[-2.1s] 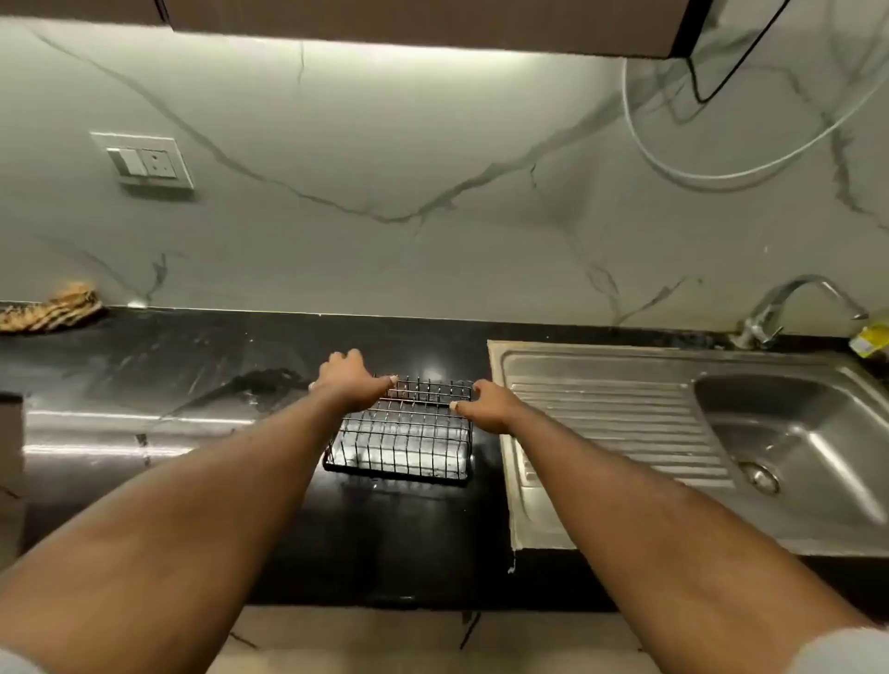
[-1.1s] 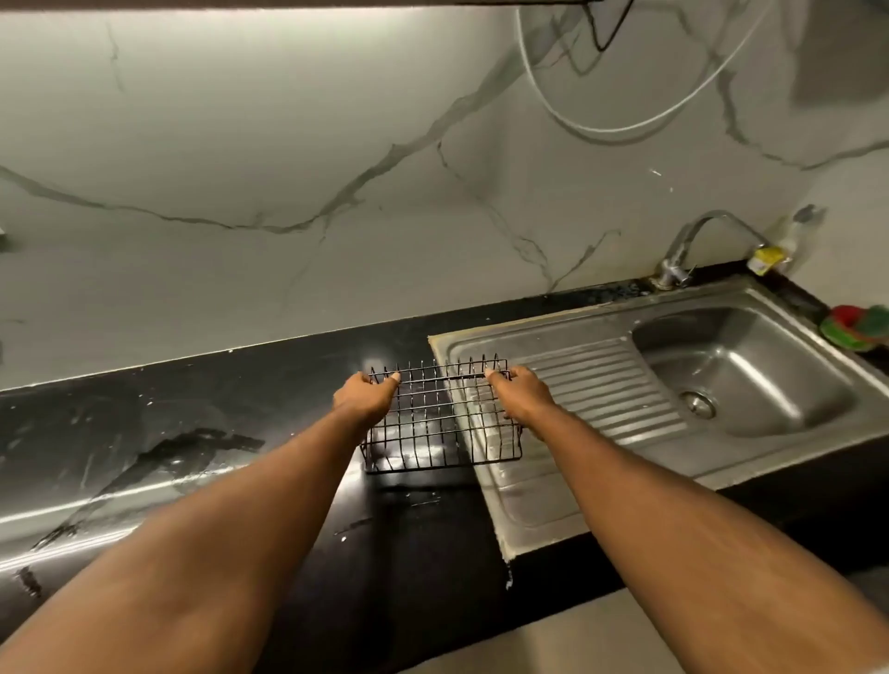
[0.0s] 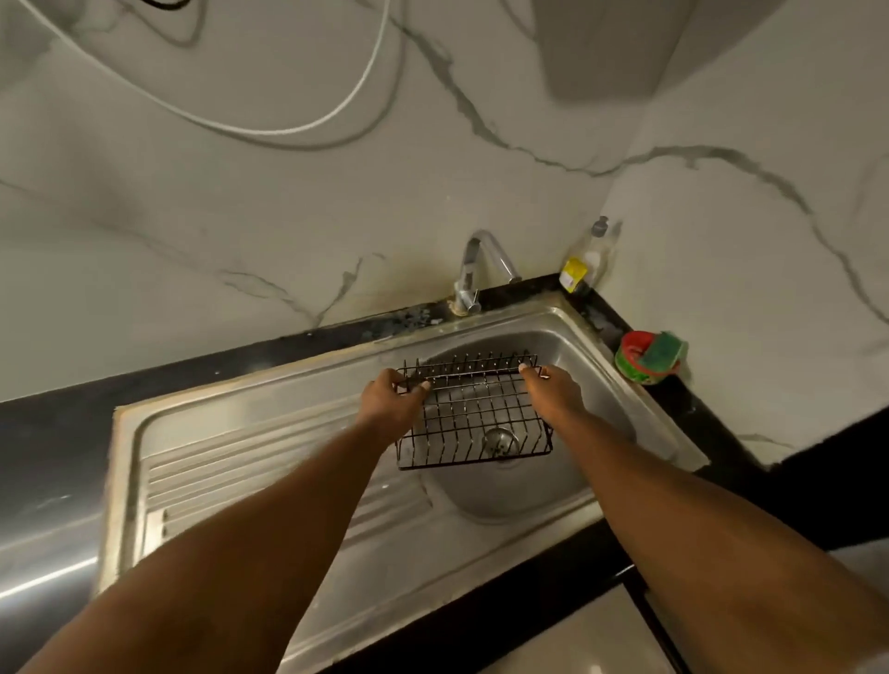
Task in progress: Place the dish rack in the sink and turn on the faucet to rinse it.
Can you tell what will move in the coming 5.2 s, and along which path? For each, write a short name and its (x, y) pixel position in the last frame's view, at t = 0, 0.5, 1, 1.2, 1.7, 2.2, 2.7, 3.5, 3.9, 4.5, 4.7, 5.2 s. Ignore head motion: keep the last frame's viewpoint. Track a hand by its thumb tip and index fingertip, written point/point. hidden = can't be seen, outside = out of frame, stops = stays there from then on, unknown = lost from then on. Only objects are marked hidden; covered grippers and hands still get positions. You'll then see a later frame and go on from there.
black wire dish rack: (472, 413) (505, 394) (503, 398) (501, 403) (505, 403) (509, 401) (509, 401) (503, 404) (504, 402) (527, 362) (530, 356) (529, 340)
left hand: (425, 385)/(408, 386) (470, 373)/(454, 377) (471, 381)/(452, 395) (469, 388)/(451, 403) (463, 387)/(446, 392) (452, 362)/(439, 372) (446, 362)/(437, 372) (470, 391)/(445, 407) (458, 379)/(442, 404) (468, 348)/(443, 381) (480, 344)/(472, 370) (475, 341)/(476, 354)
right hand: (522, 363)/(532, 378) (541, 356)/(548, 358) (529, 371)/(533, 375) (528, 374)/(533, 376) (511, 356)/(515, 354) (475, 293)/(468, 313) (473, 306)/(469, 317) (528, 371)/(540, 374) (525, 365)/(536, 385) (540, 315)/(543, 336) (544, 312)/(544, 334) (485, 327)/(495, 305)

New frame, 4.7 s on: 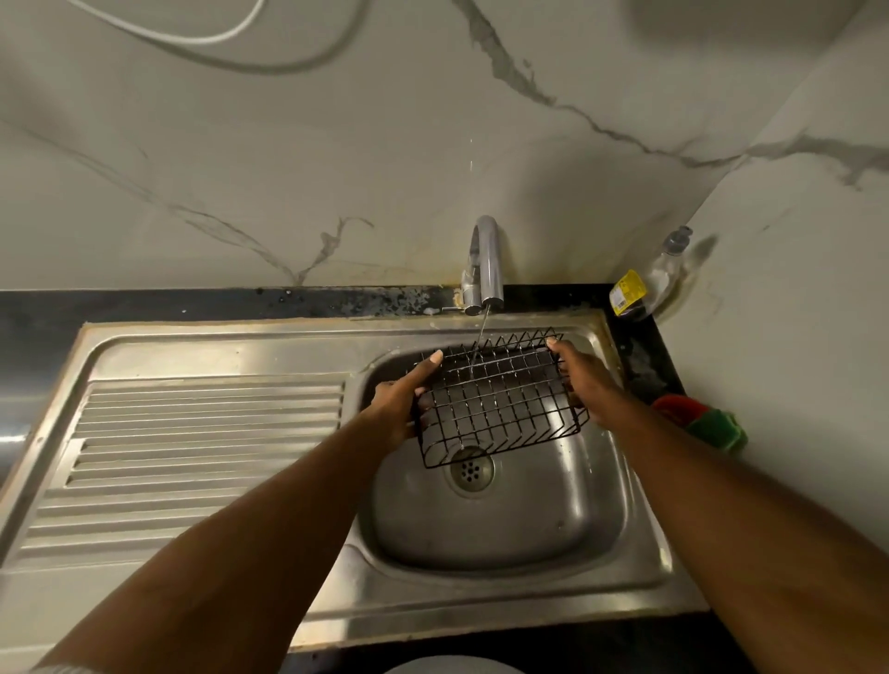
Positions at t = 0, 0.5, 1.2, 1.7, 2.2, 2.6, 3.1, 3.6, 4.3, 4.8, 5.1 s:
black wire dish rack: (499, 397) (501, 378) (493, 387) (499, 382) (485, 390) (479, 405) (459, 402) (471, 400) (456, 400) (450, 394) (450, 395)
left hand: (443, 362)/(433, 388) (442, 356)/(447, 368) (411, 365)/(434, 381) (424, 353)/(446, 371) (427, 355)/(436, 367) (444, 365)/(439, 363) (428, 337)/(433, 370) (418, 332)/(431, 359) (394, 339)/(398, 353) (381, 345)/(401, 362) (366, 365)/(378, 388)
right hand: (552, 338)/(551, 363) (453, 345)/(486, 315) (407, 397)/(425, 349) (411, 385)/(430, 340) (484, 346)/(490, 316) (476, 331)/(481, 341) (476, 344)/(481, 336) (436, 347)/(472, 338) (479, 341)/(502, 334) (451, 340)/(448, 332) (493, 324)/(500, 344)

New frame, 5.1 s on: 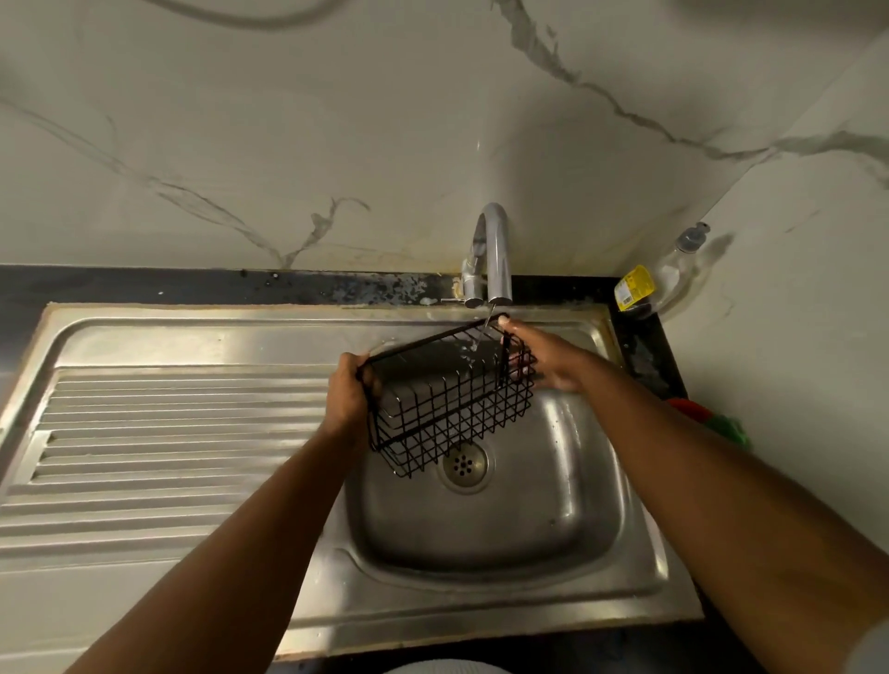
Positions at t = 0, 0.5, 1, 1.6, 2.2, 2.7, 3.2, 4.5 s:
black wire dish rack: (449, 396) (467, 394) (457, 396) (452, 406) (440, 406) (445, 392) (475, 416) (454, 397)
left hand: (359, 360)/(372, 386) (373, 364)/(389, 379) (436, 315)/(441, 365) (413, 330)/(429, 363) (387, 329)/(411, 355) (374, 354)/(402, 359) (392, 317)/(416, 339) (412, 324)/(423, 361)
right hand: (496, 321)/(500, 339) (525, 315)/(523, 339) (466, 295)/(468, 317) (465, 312)/(473, 340) (424, 325)/(461, 302) (472, 309)/(453, 350) (453, 323)/(464, 359) (418, 347)/(433, 334)

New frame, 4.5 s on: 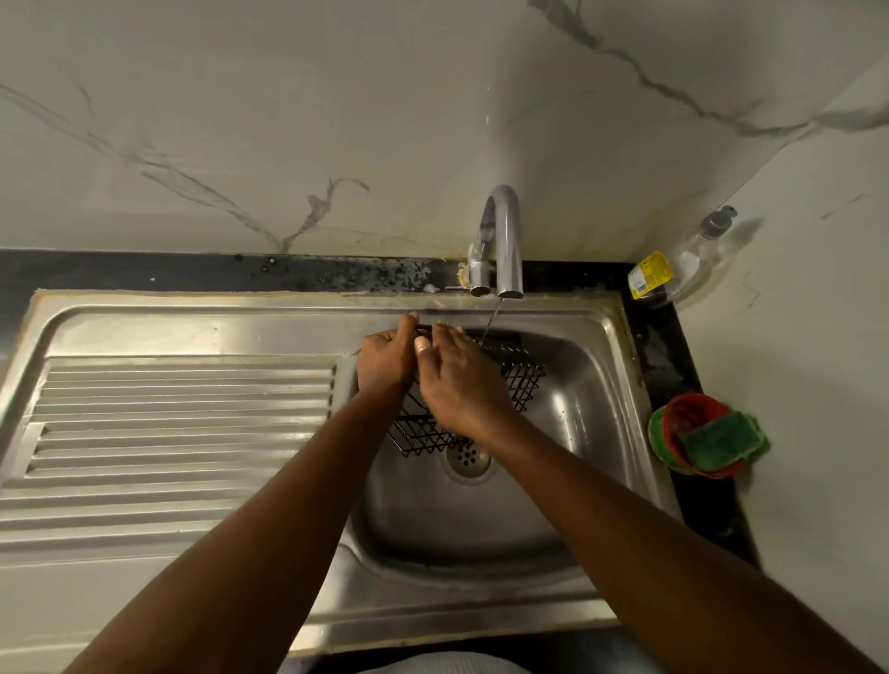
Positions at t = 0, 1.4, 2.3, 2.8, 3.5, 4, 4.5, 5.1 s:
black wire dish rack: (458, 391) (440, 400) (442, 395) (454, 389) (440, 407) (452, 413) (449, 401) (443, 400)
left hand: (415, 314)/(426, 352) (398, 328)/(406, 359) (357, 350)/(383, 366) (381, 362)/(391, 384) (448, 328)/(453, 358) (455, 340)/(440, 385) (423, 319)/(428, 368) (391, 327)/(409, 351)
right hand: (421, 340)/(437, 324) (443, 346)/(478, 344) (500, 326)/(502, 340) (510, 336)/(508, 336) (454, 323)/(479, 299) (475, 308)/(480, 335) (449, 305)/(469, 321) (466, 307)/(469, 326)

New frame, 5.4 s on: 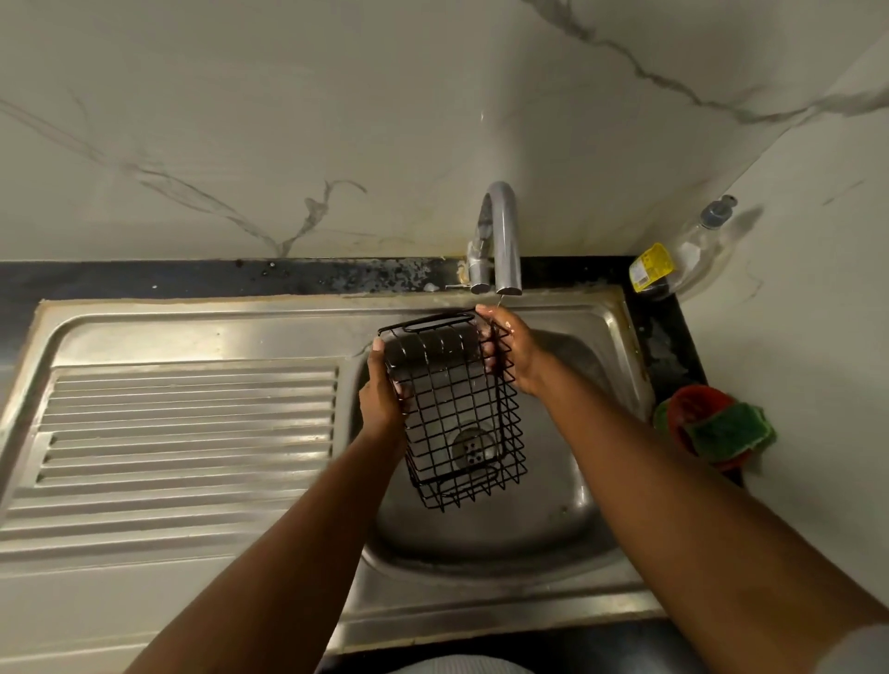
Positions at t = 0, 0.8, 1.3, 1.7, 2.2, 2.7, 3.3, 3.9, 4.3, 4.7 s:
black wire dish rack: (453, 409) (470, 395) (463, 394) (468, 394) (451, 381) (456, 384) (444, 404) (446, 408) (446, 391) (448, 400)
left hand: (383, 345)/(410, 357) (470, 309)/(450, 351) (428, 311)/(415, 355) (403, 315)/(414, 331) (376, 312)/(396, 335) (363, 344)/(378, 355) (450, 313)/(451, 349) (429, 316)/(434, 349) (403, 305)/(410, 328) (375, 340)/(403, 354)
right hand: (477, 311)/(483, 336) (454, 290)/(455, 319) (510, 321)/(513, 354) (424, 332)/(444, 320) (519, 323)/(512, 356) (536, 315)/(519, 338) (457, 322)/(456, 333) (452, 316)/(479, 313) (484, 293)/(479, 297) (485, 335)/(465, 371)

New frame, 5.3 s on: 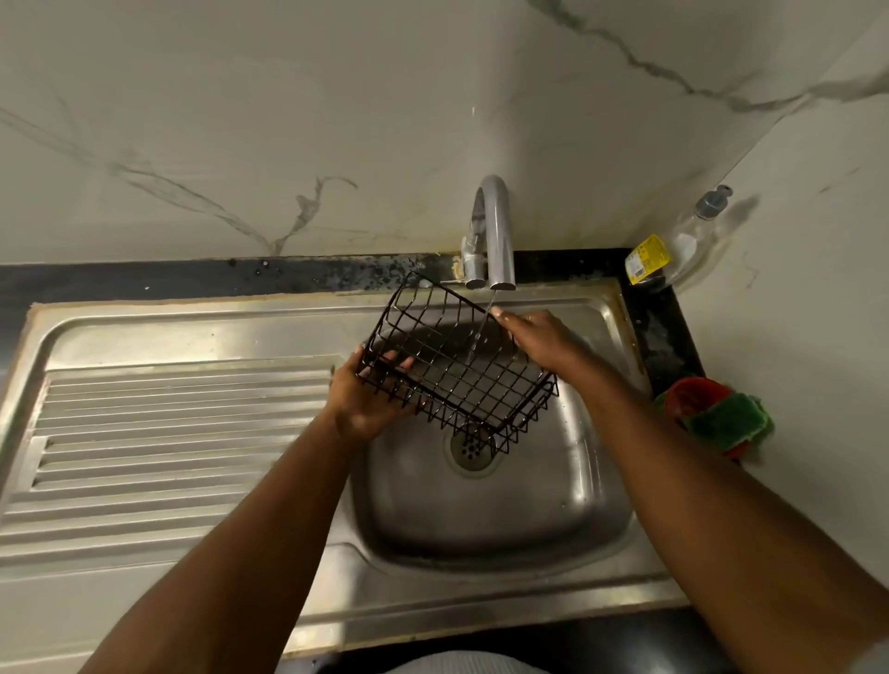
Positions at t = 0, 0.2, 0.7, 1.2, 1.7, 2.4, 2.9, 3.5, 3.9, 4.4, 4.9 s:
black wire dish rack: (458, 363) (459, 358) (473, 358) (471, 363) (480, 356) (477, 350) (503, 355) (485, 351) (492, 346) (503, 371) (493, 338)
left hand: (365, 349)/(403, 355) (366, 346)/(406, 358) (385, 314)/(411, 359) (401, 372)/(417, 344) (411, 351)/(407, 308) (403, 349)/(400, 308) (424, 341)/(433, 298) (413, 319)/(416, 297) (415, 320)/(423, 292) (431, 328)/(443, 300) (413, 318)/(426, 293)
right hand: (495, 304)/(505, 338) (489, 297)/(511, 329) (488, 307)/(521, 333) (511, 362)/(530, 367) (510, 363)/(514, 346) (488, 329)/(475, 353) (429, 373)/(423, 368) (450, 392)/(426, 359) (445, 360)/(423, 324) (432, 393)/(416, 341) (460, 370)/(443, 319)

